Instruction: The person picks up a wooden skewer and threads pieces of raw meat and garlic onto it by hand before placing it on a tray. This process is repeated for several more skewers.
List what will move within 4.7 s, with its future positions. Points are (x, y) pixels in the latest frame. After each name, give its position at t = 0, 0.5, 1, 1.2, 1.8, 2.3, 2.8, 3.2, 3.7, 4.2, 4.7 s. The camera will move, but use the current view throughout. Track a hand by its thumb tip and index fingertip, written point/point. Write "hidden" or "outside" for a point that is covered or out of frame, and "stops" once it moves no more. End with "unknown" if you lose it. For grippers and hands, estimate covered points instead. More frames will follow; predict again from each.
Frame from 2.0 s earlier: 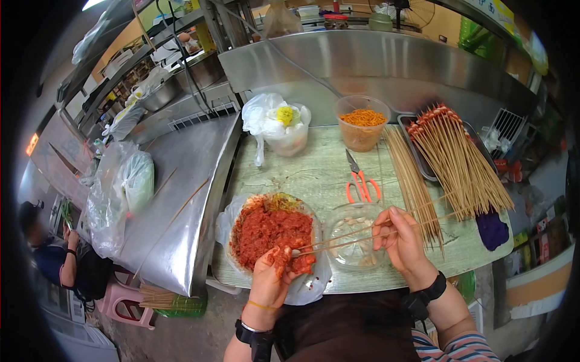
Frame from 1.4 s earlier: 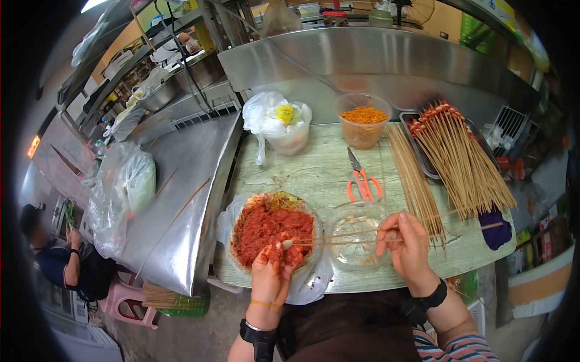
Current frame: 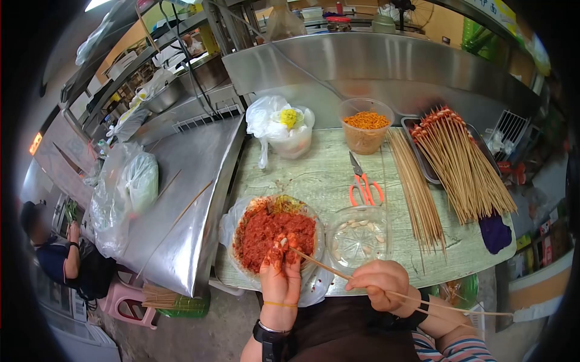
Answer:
pair of wooden skewers: (385, 291) (388, 289) (390, 292) (387, 293) (346, 281) (352, 259) (354, 259) (352, 262) (347, 262) (356, 257) (376, 258)
red marinated meat portion: (285, 251) (284, 252) (286, 252) (285, 252) (294, 246) (277, 238) (276, 237) (282, 237) (281, 237) (273, 238) (276, 238)
left hand: (276, 249)/(278, 238) (276, 250)/(278, 238) (281, 249)/(279, 240) (278, 246)/(278, 240) (290, 247)/(288, 233) (276, 237)/(273, 225) (278, 237)/(274, 224) (281, 236)/(278, 226) (281, 238)/(276, 224) (275, 243)/(261, 226) (273, 235)/(258, 222)
right hand: (369, 286)/(354, 284) (369, 284)/(358, 283) (362, 282)/(353, 281) (351, 281)/(349, 280) (331, 269)/(327, 270) (359, 252)/(352, 253) (361, 253)/(352, 251) (360, 256)/(351, 254) (361, 258)/(352, 258) (367, 256)/(355, 256) (385, 258)/(375, 254)

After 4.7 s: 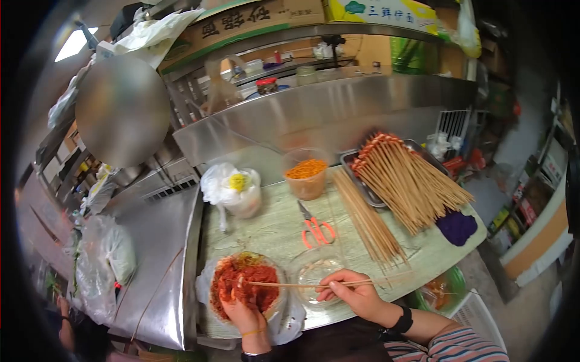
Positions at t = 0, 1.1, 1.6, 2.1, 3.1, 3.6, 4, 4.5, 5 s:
pair of wooden skewers: (326, 286) (405, 169) hidden hidden hidden hidden hidden hidden hidden
pair of wooden skewers: hidden hidden hidden (358, 206) (373, 228) (363, 250) (381, 263) (385, 260) (404, 251)
red marinated meat portion: (239, 286) (379, 138) hidden hidden hidden hidden hidden hidden hidden
left hand: (238, 285)/(225, 277) (239, 287)/(230, 276) (239, 287)/(230, 276) (238, 288)/(230, 276) (250, 299)/(249, 292) (227, 301)/(224, 293) (233, 302)/(231, 292) (226, 294)/(230, 288) (233, 289)/(237, 285)
right hand: (334, 284)/(325, 283) (406, 164)/(399, 164) (356, 219)/(359, 215) (359, 206)/(362, 211) (361, 237)/(360, 232) (335, 274)/(337, 266) (337, 270)/(339, 277) (356, 258)/(353, 264) (366, 250)/(362, 256)

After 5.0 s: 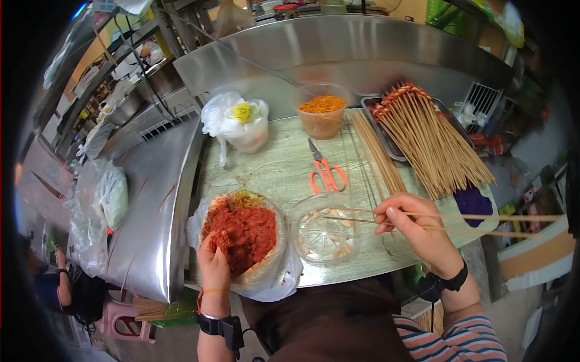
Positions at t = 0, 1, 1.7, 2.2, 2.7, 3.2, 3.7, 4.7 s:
pair of wooden skewers: (433, 222) (409, 191) (347, 241) (343, 267) (369, 238) (371, 232) (366, 235) (362, 220)
red marinated meat portion: (220, 242) (249, 232) (249, 238) (239, 247) (247, 253) (241, 245) (242, 244) (247, 248)
white garlic slice: hidden (338, 217) (251, 219) (233, 235) (251, 242) (240, 234) (240, 234) (246, 237)
left hand: (224, 236)/(229, 231) (246, 231)/(250, 226) (237, 232)/(247, 223) (232, 241)/(240, 226) (247, 250)/(249, 236) (239, 241)/(235, 229) (233, 243)/(236, 231) (245, 245)/(241, 232)
right hand: (389, 210)/(382, 216) (367, 200)/(368, 211) (329, 234)/(320, 235) (307, 260)/(299, 256) (328, 232)/(316, 239) (341, 222)/(323, 233) (334, 225)/(316, 237) (347, 209)/(328, 224)

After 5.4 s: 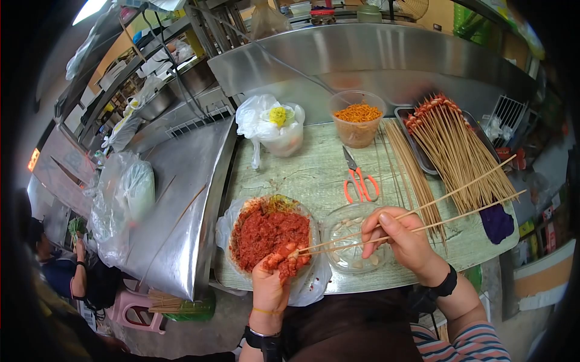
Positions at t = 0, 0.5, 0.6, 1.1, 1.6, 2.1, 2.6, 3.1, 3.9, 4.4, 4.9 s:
pair of wooden skewers: (410, 222) (407, 219) (408, 215) (408, 215) (433, 234) (407, 276) (401, 291) (384, 303) (366, 252) (473, 136) hidden
red marinated meat portion: (290, 262) (290, 263) (292, 263) (293, 262) (279, 254) (279, 249) (277, 250) (277, 246) (258, 235) (446, 90) hidden
white garlic slice: (294, 254) (295, 255) (296, 255) (295, 253) (287, 247) (278, 242) (277, 242) (277, 239) (262, 231) hidden hidden
left hand: (292, 260)/(292, 246) (296, 263)/(294, 248) (298, 263)/(297, 248) (299, 261)/(299, 248) (277, 250)/(279, 240) (272, 247)/(272, 236) (274, 248)/(275, 235) (275, 246)/(273, 235) (251, 237)/(246, 222) (270, 237)/(265, 224) (269, 240)/(260, 223)
right hand: (385, 214)/(367, 232) (383, 211)/(367, 229) (384, 208)/(368, 226) (381, 210)/(365, 229) (410, 219)/(391, 230) (369, 264)/(357, 265) (351, 275)/(343, 274) (335, 283)/(330, 276) (368, 250)/(356, 252) (478, 131)/(472, 124) (429, 149)/(422, 152)

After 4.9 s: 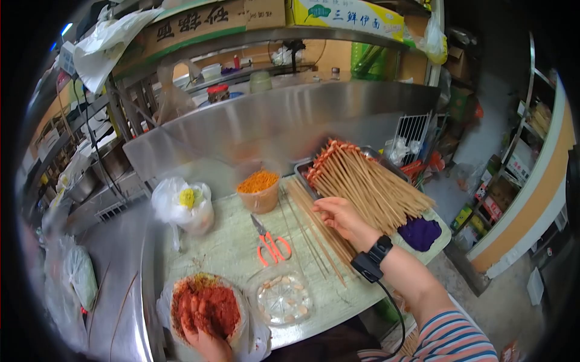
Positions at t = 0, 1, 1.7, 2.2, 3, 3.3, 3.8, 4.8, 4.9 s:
pair of wooden skewers: hidden (310, 224) (346, 274) (341, 279) (350, 287) (351, 287) (350, 287) (323, 291) (320, 291)
red marinated meat portion: hidden hidden hidden (193, 329) (171, 325) (174, 325) (177, 321) (196, 310) (192, 311)
left hand: (201, 314)/(190, 300) (200, 316)/(194, 304) (202, 335)/(201, 329) (199, 337)/(201, 333) (173, 323)/(172, 317) (174, 320)/(173, 315) (175, 318)/(174, 310) (193, 315)/(190, 306) (191, 315)/(188, 305)
right hand: (325, 199)/(320, 203) (304, 228)/(303, 228) (321, 272)/(317, 286) (320, 274)/(314, 288) (324, 283)/(317, 296) (322, 284)/(314, 296) (321, 284)/(314, 297) (311, 280)/(309, 292) (311, 279)/(309, 290)

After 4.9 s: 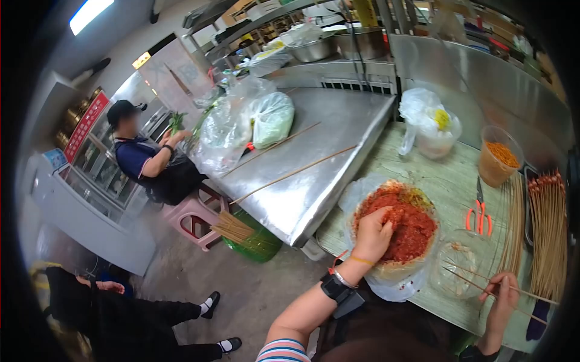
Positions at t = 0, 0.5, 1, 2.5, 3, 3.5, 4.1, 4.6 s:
pair of wooden skewers: (500, 291) (492, 290) (483, 293) (448, 266) hidden hidden (508, 273) (533, 289)
red marinated meat portion: (394, 217) (394, 223) (395, 224) (399, 223) (401, 224) (402, 224) (390, 226) (393, 231)
left hand: (389, 220)/(395, 209) (396, 231)/(393, 212) (393, 232)/(392, 214) (398, 238)/(400, 220) unknown
right hand: (506, 275)/(495, 282) (503, 276)/(492, 277) (500, 278)/(491, 279) (490, 250)/(477, 262) unknown

